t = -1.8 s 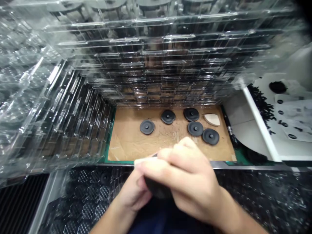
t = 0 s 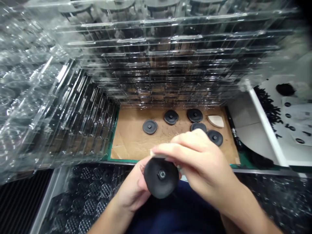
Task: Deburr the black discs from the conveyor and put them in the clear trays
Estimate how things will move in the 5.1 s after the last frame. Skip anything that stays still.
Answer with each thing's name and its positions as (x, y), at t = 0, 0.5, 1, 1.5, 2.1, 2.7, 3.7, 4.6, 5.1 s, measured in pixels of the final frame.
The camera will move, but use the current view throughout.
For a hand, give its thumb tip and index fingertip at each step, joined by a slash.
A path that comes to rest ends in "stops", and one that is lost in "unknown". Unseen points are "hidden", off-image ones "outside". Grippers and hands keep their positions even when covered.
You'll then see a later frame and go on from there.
black plastic disc: (161, 177) (152, 161) (158, 154) (163, 150) (155, 147) (161, 153) hidden (159, 170) (167, 196)
cream triangular sponge pad: (160, 156) (182, 158) (157, 153) (185, 143) (178, 153) (158, 161) (139, 159) (172, 140) (172, 140)
left hand: (154, 184)/(168, 159) (150, 168)/(156, 145) (152, 164)/(158, 139) (159, 152)/(161, 139) (151, 147)/(155, 132) (161, 158)/(158, 138) unknown
right hand: (161, 165)/(144, 168) (186, 156)/(179, 150) (173, 154)/(159, 148) (180, 148)/(174, 139) (181, 154)/(171, 150) (167, 165)/(153, 154) (158, 155)/(143, 156) (181, 158)/(176, 152) (174, 203)/(169, 194)

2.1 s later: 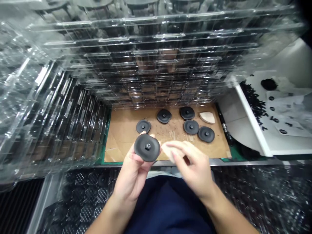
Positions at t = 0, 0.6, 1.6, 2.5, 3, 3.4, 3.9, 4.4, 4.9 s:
black plastic disc: (147, 148) (152, 153) hidden (151, 171) (159, 196) (166, 206) (151, 189) outside outside
cream triangular sponge pad: (170, 152) (149, 162) (130, 161) (165, 139) stops
left hand: (141, 148)/(147, 132) (152, 159)/(150, 138) unknown
right hand: (173, 153)/(163, 149) (156, 165)/(141, 156) (147, 156)/(132, 158) (174, 156)/(169, 150) (166, 202)/(160, 194) (172, 216)/(171, 212) (203, 188)/(198, 180) (225, 186)/(205, 187) (237, 182)/(223, 190)

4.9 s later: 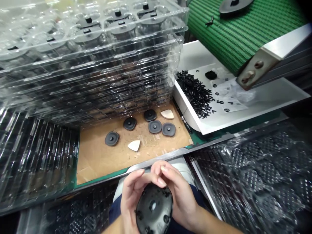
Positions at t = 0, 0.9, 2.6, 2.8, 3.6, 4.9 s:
black plastic disc: (154, 209) (157, 152) hidden hidden hidden hidden
cream triangular sponge pad: (135, 145) (135, 145) (135, 145) (135, 145) (127, 156) (59, 192)
black plastic disc: (236, 5) (236, 5) outside (152, 170) (92, 174) (111, 174)
left hand: (132, 207)/(142, 172) (152, 152)/(152, 144) unknown
right hand: (162, 167)/(157, 177) (179, 159)/(175, 168) outside/(190, 2) (141, 149)/(138, 135) (122, 157)/(123, 155) (70, 184)/(70, 188)

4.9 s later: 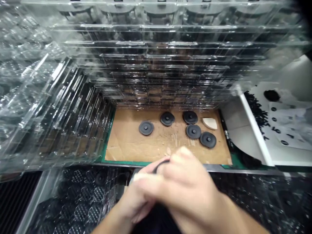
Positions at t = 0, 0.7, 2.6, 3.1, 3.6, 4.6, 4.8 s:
cream triangular sponge pad: (140, 177) (183, 162) (154, 169) (166, 156) (134, 177) (175, 165) (183, 170)
black plastic disc: (162, 169) (162, 170) (166, 190) (144, 174) (147, 168) (147, 176) (154, 176)
left hand: (159, 186)/(171, 163) (158, 176)/(162, 152) (162, 200)/(172, 164) (142, 182)/(141, 153) (146, 180)/(147, 151) (132, 186)/(148, 154) (139, 186)/(155, 155)
right hand: (163, 177)/(146, 175) (180, 167)/(172, 154) (173, 180)/(153, 180) (169, 156)/(162, 154) (145, 190)/(131, 182) (175, 163)/(169, 158) (183, 165)/(177, 163)

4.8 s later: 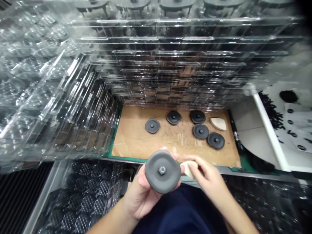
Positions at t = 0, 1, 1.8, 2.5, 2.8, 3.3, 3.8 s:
cream triangular sponge pad: (189, 168) (161, 162) (154, 181) (175, 141) (174, 145) stops
black plastic disc: (163, 172) hidden (153, 167) (158, 179) (155, 180) outside hidden
right hand: (189, 164)/(183, 161) (173, 166)/(157, 168) (153, 180)/(141, 173) (177, 144)/(169, 139) (178, 149)/(174, 143) (182, 172)/(174, 167) outside

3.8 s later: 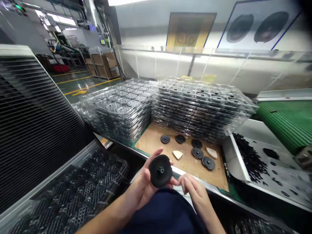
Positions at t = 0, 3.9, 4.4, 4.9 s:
black plastic disc: hidden (204, 111) (169, 130) (159, 135)
right hand: (184, 175)/(182, 190) (206, 90)/(219, 115) (166, 180)/(170, 182) unknown

